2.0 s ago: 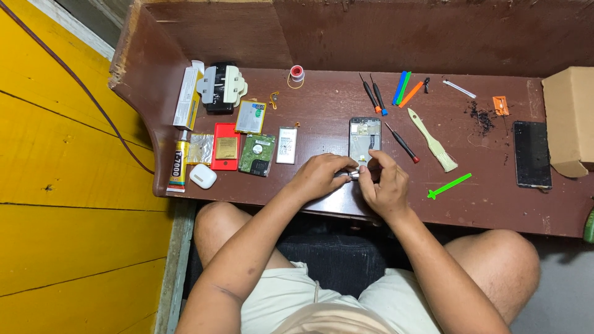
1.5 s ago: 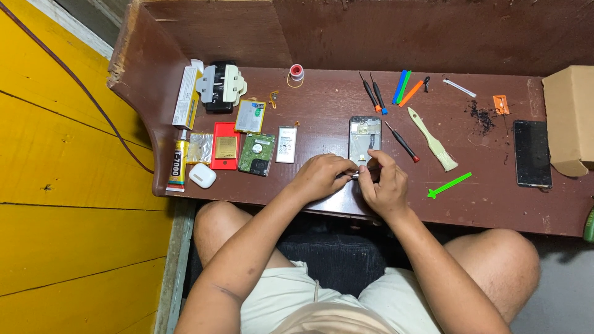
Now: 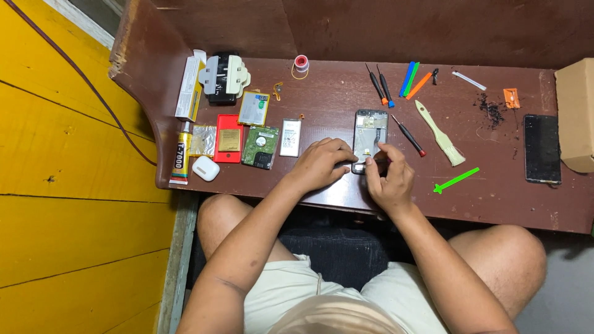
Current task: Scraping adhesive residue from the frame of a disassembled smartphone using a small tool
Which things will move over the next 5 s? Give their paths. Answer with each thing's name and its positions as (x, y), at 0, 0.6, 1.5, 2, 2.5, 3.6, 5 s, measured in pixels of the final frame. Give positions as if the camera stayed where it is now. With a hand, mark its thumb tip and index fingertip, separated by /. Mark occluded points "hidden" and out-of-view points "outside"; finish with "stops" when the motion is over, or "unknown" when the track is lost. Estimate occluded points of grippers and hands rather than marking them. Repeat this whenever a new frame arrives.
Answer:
left hand: (348, 170)/(354, 161) (349, 168)/(354, 160) (353, 166)/(354, 160) (332, 150)/(332, 146) (331, 149)/(332, 145) (350, 173)/(348, 163) (350, 171)/(349, 164)
right hand: (369, 158)/(381, 143) (368, 160)/(378, 147) (373, 159)/(386, 147) (370, 157)/(380, 145) (367, 159)/(375, 145) (351, 155)/(349, 143) (353, 157)/(354, 147)

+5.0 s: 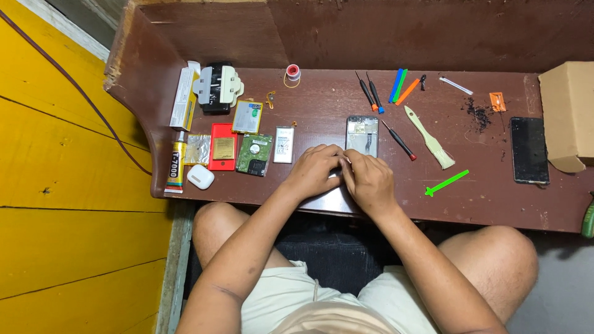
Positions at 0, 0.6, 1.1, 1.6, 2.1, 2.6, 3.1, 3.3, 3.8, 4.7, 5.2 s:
small screwdriver with purple cap: hidden hidden hidden hidden hidden hidden hidden hidden hidden (401, 157) (392, 144)
left hand: (343, 177)/(341, 169) (344, 178)/(342, 169) (344, 177)/(344, 168) (344, 178)/(342, 171) (343, 178)/(343, 168) (343, 179)/(345, 167) (342, 178)/(345, 165) (344, 180)/(346, 164) (345, 180)/(347, 163) (324, 151)/(326, 147) (323, 152)/(324, 146)
right hand: (345, 163)/(346, 153) (345, 162)/(345, 150) (349, 162)/(347, 149) (344, 162)/(348, 148) (347, 161)/(349, 147) (350, 162)/(354, 149) (350, 162)/(351, 149) (353, 161)/(357, 148) (364, 156)/(369, 142) (396, 163)/(401, 138) (373, 169)/(374, 155)

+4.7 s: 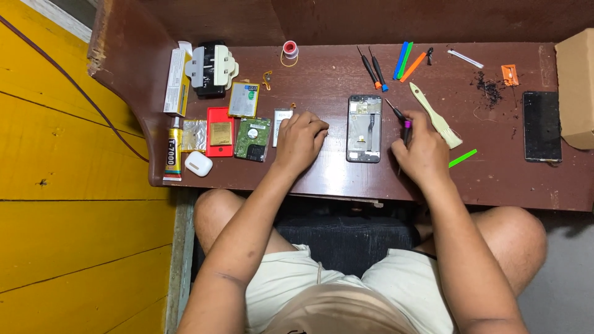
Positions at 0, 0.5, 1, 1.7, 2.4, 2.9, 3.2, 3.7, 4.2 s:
small screwdriver with purple cap: (406, 137) (396, 124) (396, 124) (396, 124) (396, 124) (396, 124) (396, 124) (389, 123) (394, 138)
left hand: (325, 133)/(326, 129) (324, 134)/(325, 128) (328, 129)/(326, 126) (361, 163)/(360, 152) stops
right hand: (400, 144)/(406, 116) (376, 151)/(377, 136) (372, 164)/(371, 153) (369, 165)/(376, 153) (372, 157)/(376, 151) (373, 154)/(377, 153) (371, 156)/(375, 152) (372, 157)/(377, 154) (398, 129)/(404, 114)

